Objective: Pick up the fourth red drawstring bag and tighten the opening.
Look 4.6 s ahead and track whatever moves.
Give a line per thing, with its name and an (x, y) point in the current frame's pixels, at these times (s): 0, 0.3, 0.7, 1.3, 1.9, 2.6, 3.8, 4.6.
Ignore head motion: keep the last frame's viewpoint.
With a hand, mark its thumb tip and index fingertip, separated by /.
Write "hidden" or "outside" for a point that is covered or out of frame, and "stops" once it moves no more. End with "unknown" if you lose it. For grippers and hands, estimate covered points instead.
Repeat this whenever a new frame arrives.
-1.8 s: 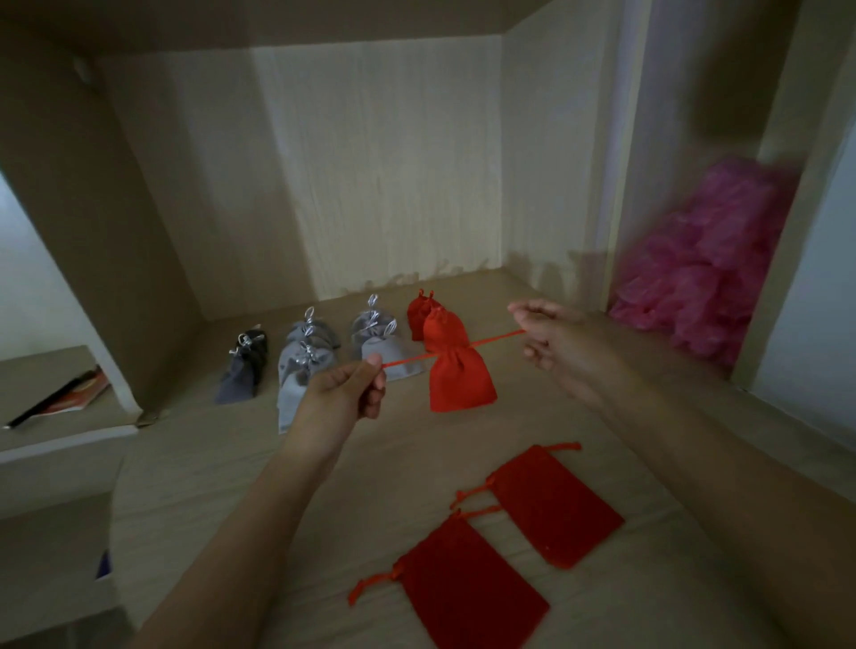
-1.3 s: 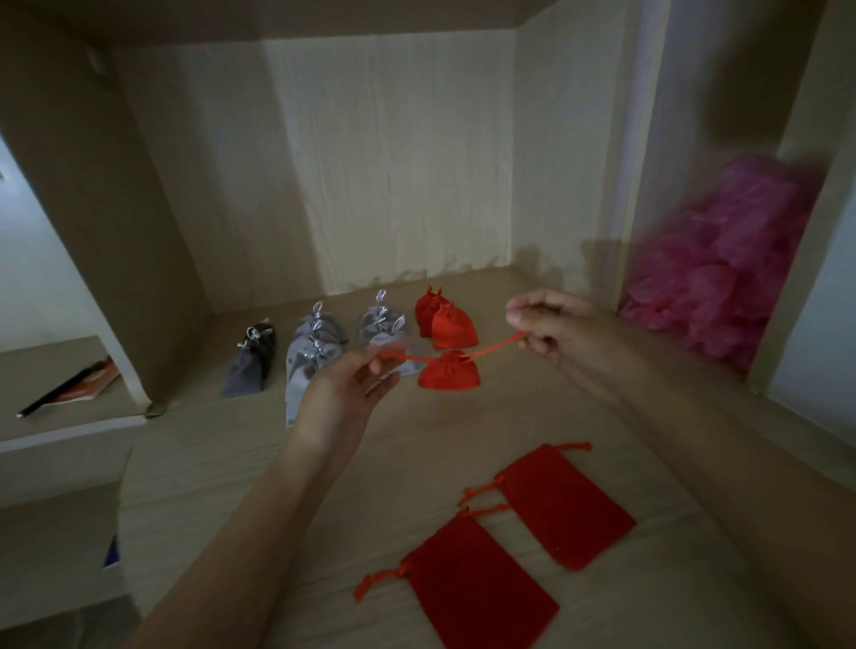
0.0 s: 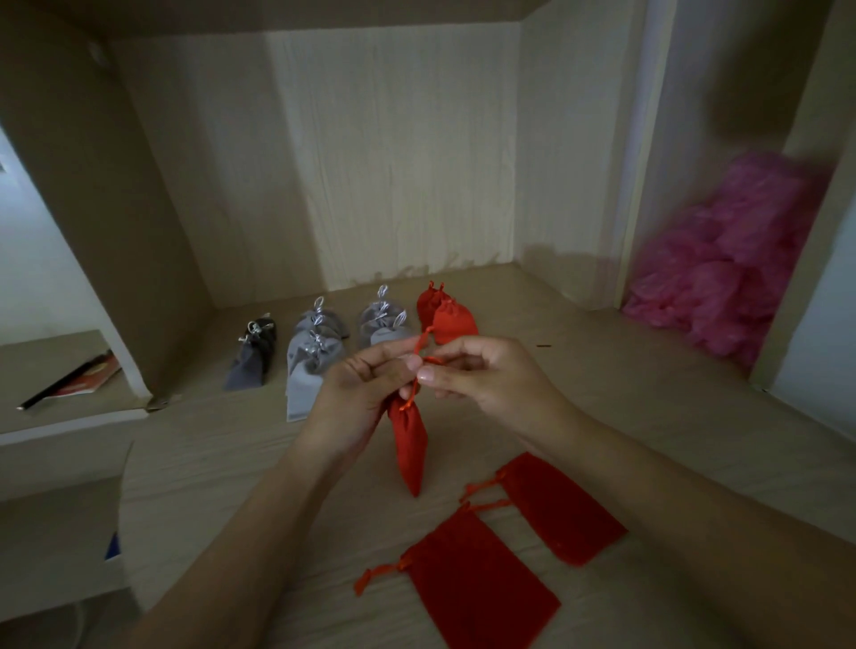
red drawstring bag: (409, 442) (413, 432) (414, 421) (436, 425) (455, 425) (433, 427) (494, 413) (432, 428)
left hand: (426, 362)/(429, 348) (407, 360)/(421, 362) (399, 353)/(406, 352) (419, 378)/(410, 371) (428, 394)/(427, 384) (419, 360)/(417, 347) (448, 419)/(436, 442) (405, 351)/(413, 357)
right hand: (418, 374)/(422, 364) (418, 369)/(414, 365) (417, 355)/(414, 361) (411, 392)/(427, 379) (417, 406)/(433, 380) (430, 361)/(422, 362) (502, 313)/(521, 341) (435, 372)/(426, 380)

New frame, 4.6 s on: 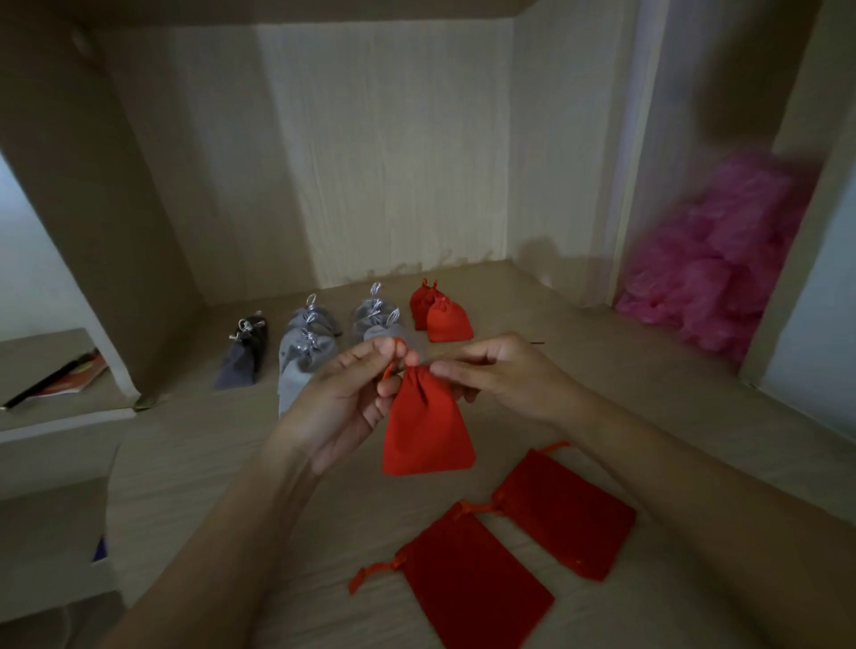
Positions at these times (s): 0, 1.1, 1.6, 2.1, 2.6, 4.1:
red drawstring bag: (427, 426) (425, 427) (433, 414) (431, 404) (435, 404) (422, 425)
left hand: (399, 348)/(407, 354) (410, 367)/(428, 356) (421, 368)/(433, 357) (416, 357)/(423, 358) (411, 349)/(419, 360) (414, 354)/(429, 353)
right hand: (429, 369)/(420, 377) (425, 365)/(417, 361) (429, 350)/(406, 343) (425, 347)/(410, 343) (423, 350)/(403, 329) (417, 364)/(420, 379)

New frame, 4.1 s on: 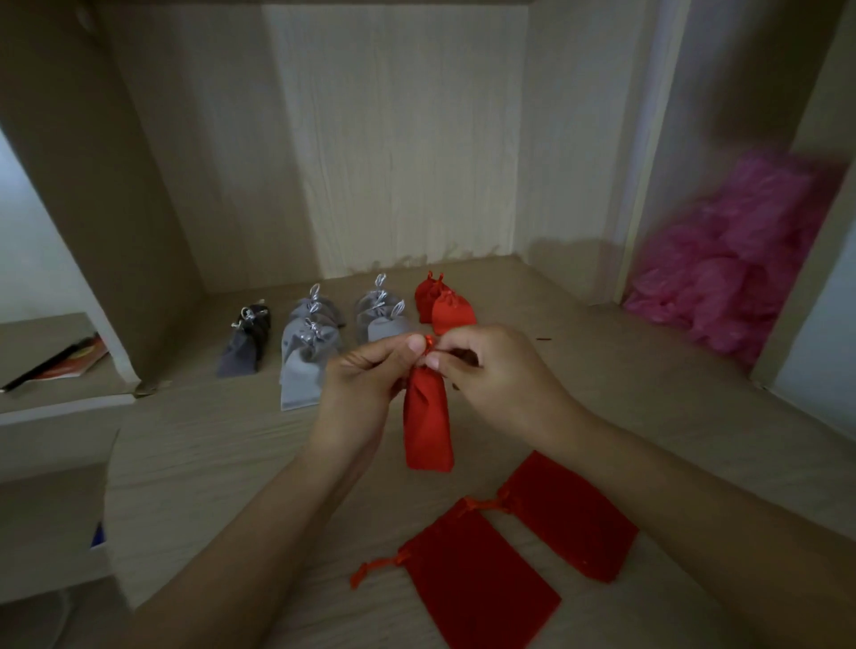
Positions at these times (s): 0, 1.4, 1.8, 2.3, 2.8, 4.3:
red drawstring bag: (428, 419) (437, 416) (414, 394) (423, 397) (491, 385) (468, 324)
left hand: (422, 346)/(437, 346) (427, 349)/(420, 351) (430, 342)/(394, 324) (429, 342)/(416, 337) (449, 364)/(443, 372) (440, 315)/(431, 311)
right hand: (424, 357)/(426, 373) (427, 338)/(436, 356) (425, 345)/(431, 353) (430, 345)/(432, 353) (459, 324)/(463, 352) (543, 357)/(547, 350)

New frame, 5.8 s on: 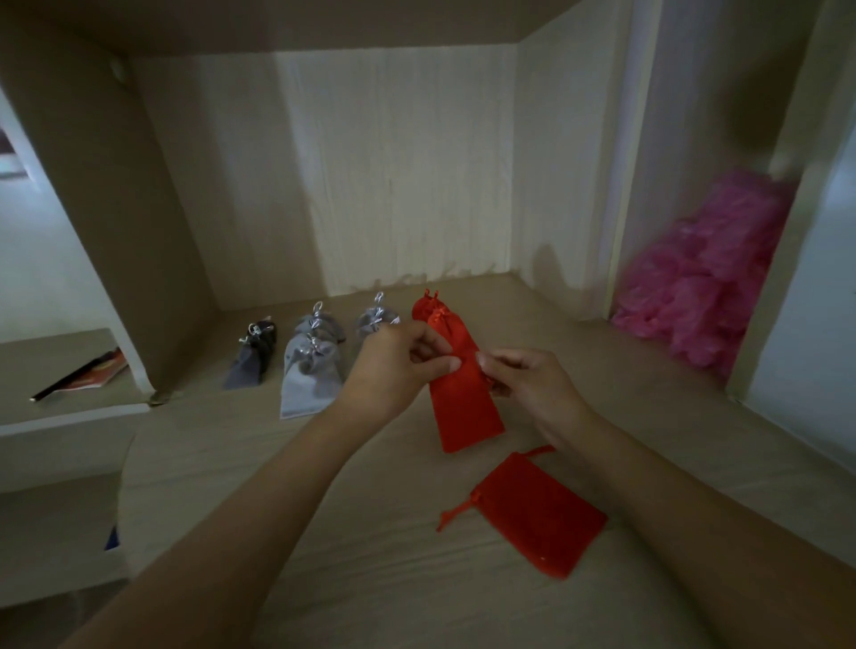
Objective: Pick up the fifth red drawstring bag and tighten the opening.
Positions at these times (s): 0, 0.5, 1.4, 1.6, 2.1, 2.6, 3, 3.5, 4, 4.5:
red drawstring bag: (463, 399) (460, 385) (460, 379) (451, 371) (425, 392) (425, 415) (428, 415) (428, 404) (434, 418) (452, 410)
left hand: (455, 364)/(450, 353) (425, 373)/(428, 354) (379, 351)/(390, 363) (367, 341)/(378, 357) (379, 326)/(376, 337) (428, 372)/(441, 380) (427, 352)/(431, 386) (416, 345)/(422, 361) (413, 353)/(420, 364) (429, 370)/(433, 357)
right hand: (475, 357)/(463, 357) (486, 346)/(475, 351) (528, 345)/(522, 337) (522, 344)/(517, 337) (484, 330)/(485, 322) (437, 350)/(429, 346) (446, 347)/(441, 342) (420, 378)/(423, 371) (418, 361)/(406, 369) (442, 358)/(436, 375)

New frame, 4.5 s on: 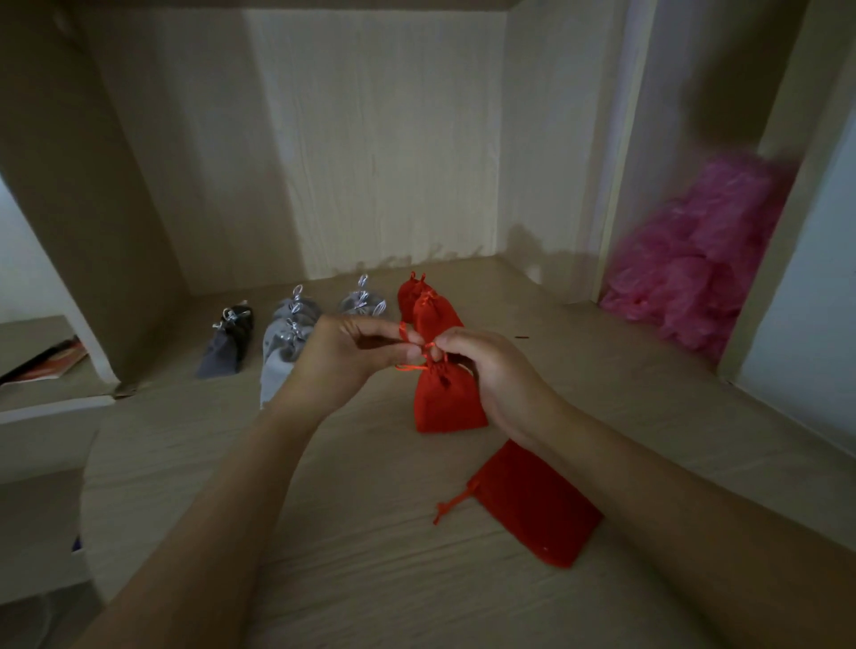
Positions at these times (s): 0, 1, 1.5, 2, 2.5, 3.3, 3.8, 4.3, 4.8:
red drawstring bag: (448, 397) (468, 364) (481, 369) (423, 398) (420, 395) (433, 383) (461, 370) (435, 376) (441, 382)
left hand: (421, 355)/(426, 341) (436, 340)/(441, 361) (445, 368)/(448, 359) (427, 339)/(432, 357) (405, 319)/(418, 331) (401, 352)/(419, 334) (426, 337)/(435, 343) (386, 299)/(405, 314) (413, 333)/(428, 319)
right hand: (436, 342)/(431, 360) (488, 316)/(478, 319) (491, 311)/(485, 303) (448, 358)/(440, 340) (432, 342)/(430, 359) (439, 335)/(426, 333) (461, 331)/(452, 328) (436, 337)/(423, 342) (439, 327)/(427, 328)

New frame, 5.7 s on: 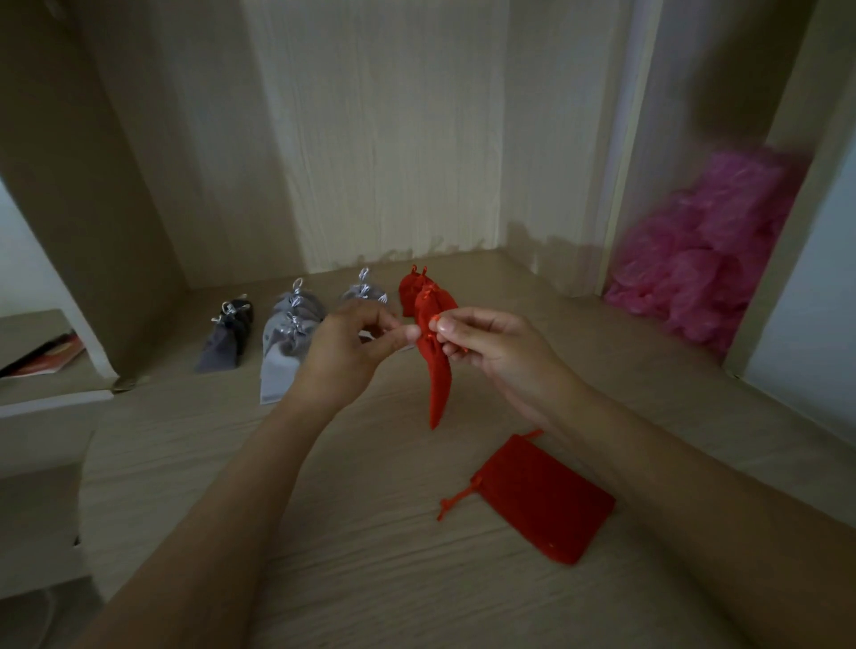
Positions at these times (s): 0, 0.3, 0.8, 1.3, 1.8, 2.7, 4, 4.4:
red drawstring bag: (437, 375) (411, 371) (392, 363) (440, 373) (440, 380) (418, 411) (436, 390) (437, 405)
left hand: (419, 330)/(408, 338) (413, 309)/(401, 331) (364, 279)/(370, 295) (408, 304)/(421, 307) (417, 316)/(428, 298) (431, 342)/(439, 334) (423, 311)/(439, 317) (438, 322)/(446, 343)
right hand: (439, 325)/(428, 326) (421, 332)/(412, 332) (430, 324)/(416, 328) (436, 316)/(420, 311) (434, 319)/(425, 311) (435, 325)/(432, 333) (431, 319)/(436, 306) (438, 339)/(441, 325)

